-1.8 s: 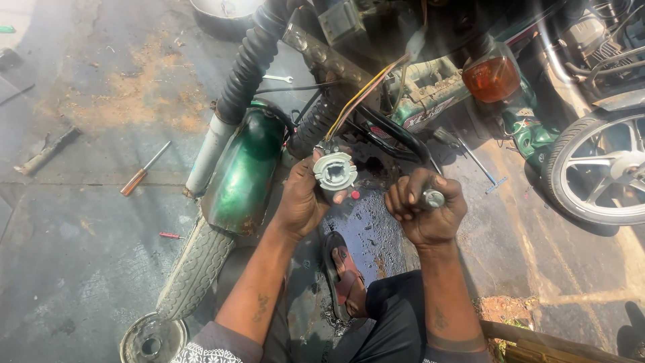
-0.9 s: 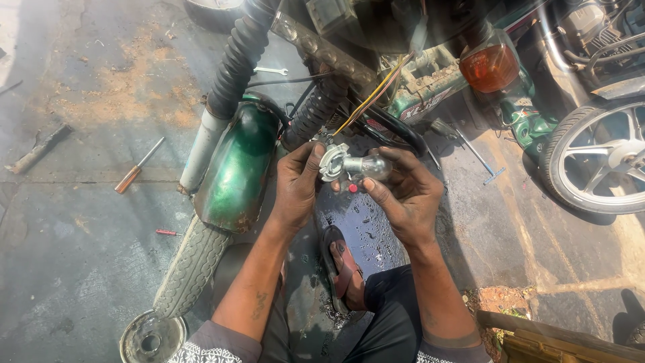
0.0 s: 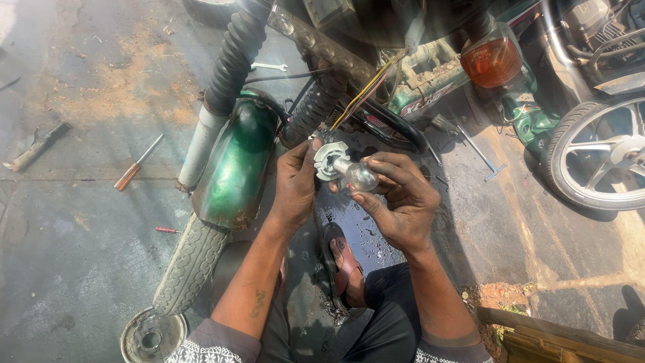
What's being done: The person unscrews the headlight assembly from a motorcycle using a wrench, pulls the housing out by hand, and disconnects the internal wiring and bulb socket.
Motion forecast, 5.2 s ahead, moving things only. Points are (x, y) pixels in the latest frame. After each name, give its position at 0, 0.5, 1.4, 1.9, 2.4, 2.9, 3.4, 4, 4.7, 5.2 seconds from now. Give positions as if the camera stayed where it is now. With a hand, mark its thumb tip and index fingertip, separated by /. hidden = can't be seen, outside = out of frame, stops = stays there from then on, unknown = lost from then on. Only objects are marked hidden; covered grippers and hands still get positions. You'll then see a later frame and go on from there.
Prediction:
glass headlight bulb: (357, 175) (352, 175) (352, 162) (347, 159) (345, 169) (338, 173) (336, 173) (340, 166) (349, 180) (352, 182)
left hand: (315, 144)/(336, 153) (325, 148)/(336, 150) (327, 149)/(338, 146) (326, 147)/(335, 147) (322, 150)/(331, 159) (314, 145)/(330, 160) (312, 143)/(328, 159) (321, 145)/(328, 151) (335, 155)/(340, 164) (345, 156)/(343, 167)
right hand: (356, 194)/(368, 165) (347, 194)/(357, 166) (349, 179)/(358, 153) (343, 175)/(353, 151) (339, 188)/(351, 154) (338, 187)/(340, 153) (334, 192)/(335, 155) (342, 180)/(347, 152) (339, 193)/(357, 165) (352, 185)/(366, 175)

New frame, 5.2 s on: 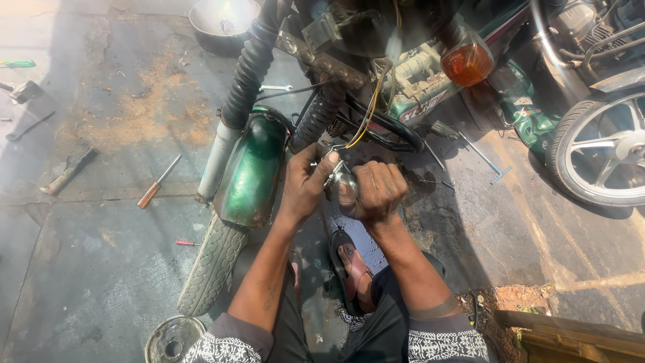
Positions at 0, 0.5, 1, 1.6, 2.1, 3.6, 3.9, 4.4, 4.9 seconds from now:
white bulb socket with wires: (332, 167) (355, 174) (361, 164) (380, 175) (374, 173) (338, 166) (339, 163) (336, 165) (333, 168)
glass headlight bulb: (344, 178) (366, 187) (370, 174) hidden hidden (354, 176) (355, 172) (351, 179) (345, 185)
left hand: (336, 156)/(336, 167) (359, 156)/(347, 176) (360, 152)/(350, 175) (416, 178)/(371, 161) (406, 170)/(367, 155) (330, 137)/(340, 150) (333, 136)/(339, 153) (335, 140)/(341, 154) (332, 143)/(339, 156)
right hand: (341, 179)/(357, 173) (376, 181)/(374, 177) (392, 160)/(371, 166) (393, 160)/(367, 157) (370, 160)/(354, 157) (341, 185)/(366, 160) (344, 178)/(367, 156) (332, 176)/(348, 159) (325, 180)/(340, 165)

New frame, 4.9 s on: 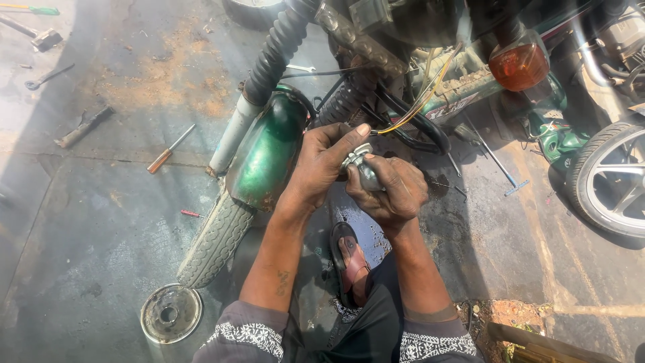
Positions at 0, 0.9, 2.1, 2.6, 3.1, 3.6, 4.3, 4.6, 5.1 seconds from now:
white bulb socket with wires: (357, 156) (319, 150) (330, 147) (334, 152) (336, 150) (338, 147) (344, 153) (347, 155) (365, 144)
glass headlight bulb: (369, 175) (414, 170) (420, 203) (372, 193) (379, 169) (356, 165) (360, 164) (362, 165) (381, 154)
left hand: (360, 129)/(364, 144) (313, 113)/(329, 135) (321, 114)/(340, 138) (330, 121)/(338, 139) (330, 120)/(340, 135) (329, 116)/(339, 137) (343, 123)/(344, 141) (345, 126)/(347, 146) (373, 112)/(372, 128)
right hand: (348, 167)/(366, 154) (451, 158)/(412, 157) (427, 215)/(440, 179) (347, 212)/(383, 183) (370, 178)/(388, 152) (346, 181)/(365, 148) (351, 176)/(367, 142) (346, 176)/(370, 140) (364, 162)/(390, 136)

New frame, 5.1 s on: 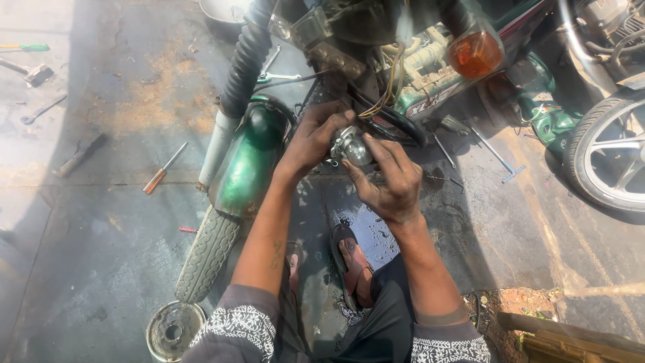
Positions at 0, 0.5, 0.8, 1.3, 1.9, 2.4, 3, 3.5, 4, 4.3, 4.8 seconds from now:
white bulb socket with wires: (344, 143) (348, 144) (343, 150) (339, 155) (340, 158) (344, 159) (344, 159) (343, 162) (331, 155) (332, 149) (336, 147)
glass headlight bulb: (357, 151) (361, 155) (355, 163) (349, 164) hidden hidden hidden hidden (343, 163) (345, 160) (346, 157)
left hand: (347, 112)/(349, 128) (347, 104)/(341, 130) (342, 108)/(334, 137) (344, 118)/(343, 143) (346, 121)/(339, 146) (342, 118)/(337, 141) (345, 121)/(342, 145) (353, 134)/(350, 140) (328, 116)/(335, 143) (326, 112)/(332, 137) (339, 116)/(330, 133)
right hand: (342, 161)/(363, 134) (365, 143)/(371, 144) (353, 157)/(366, 150) (354, 158)/(360, 159) (357, 156)/(356, 169) (362, 144)/(357, 163) (365, 148)/(359, 161) (359, 142)/(347, 157) (328, 172)/(347, 150) (329, 168)/(349, 142) (334, 170)/(350, 143)

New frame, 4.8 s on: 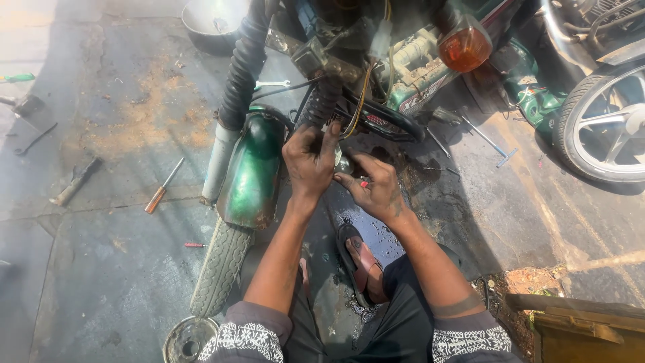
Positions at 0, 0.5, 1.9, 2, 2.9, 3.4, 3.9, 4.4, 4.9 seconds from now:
white bulb socket with wires: (336, 155) (358, 145) (351, 151) (350, 153) (361, 129) (379, 146) (379, 146) (379, 146) (395, 159)
glass headlight bulb: (346, 163) hidden hidden hidden (378, 146) (380, 161) (380, 161) (380, 161) (375, 173)
blue connector with wired switch: hidden (318, 21) (349, 86) (344, 84) (339, 85) (339, 85) hidden hidden hidden
red connector with orange wire: hidden outside outside outside (417, 28) (420, 57) (410, 65) hidden hidden
left hand: (335, 125)/(327, 142) (368, 158)/(350, 132) (377, 159)/(362, 139) (371, 154)/(362, 137) (382, 161)/(360, 141) (339, 67)/(334, 52) (373, 24)/outside (407, 64)/(407, 34) (377, 73)/(382, 52)
right hand: (335, 177)/(347, 149) (394, 137)/(407, 111) (363, 117)/(361, 106) (360, 126)/(356, 109) (406, 38)/(410, 23) (403, 69)/(408, 53) (382, 87)/(400, 70) (389, 85)/(388, 68) (409, 72)/(410, 92)

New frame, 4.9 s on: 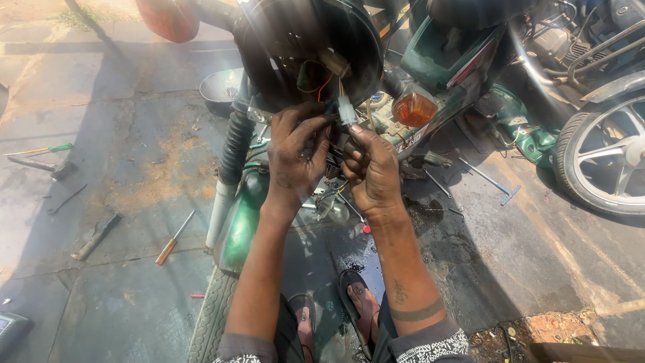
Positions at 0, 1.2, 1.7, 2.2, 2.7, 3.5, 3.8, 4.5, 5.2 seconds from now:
white bulb socket with wires: (324, 200) (337, 294) (317, 279) stops
left hand: (328, 130)/(328, 115) (328, 159)/(305, 117) (333, 161)/(310, 124) (332, 166)/(310, 126) (322, 149)/(323, 141) (340, 169)/(328, 158) (293, 138)/(302, 129) (293, 133)/(307, 128) (294, 126)/(313, 125)
right hand: (359, 127)/(361, 143) (335, 259)/(334, 264) (344, 220)/(343, 223) (329, 155)/(333, 130) (352, 159)/(345, 142) (336, 170)/(345, 141) (336, 167)/(346, 139) (316, 145)/(322, 130) (316, 147)/(321, 152)

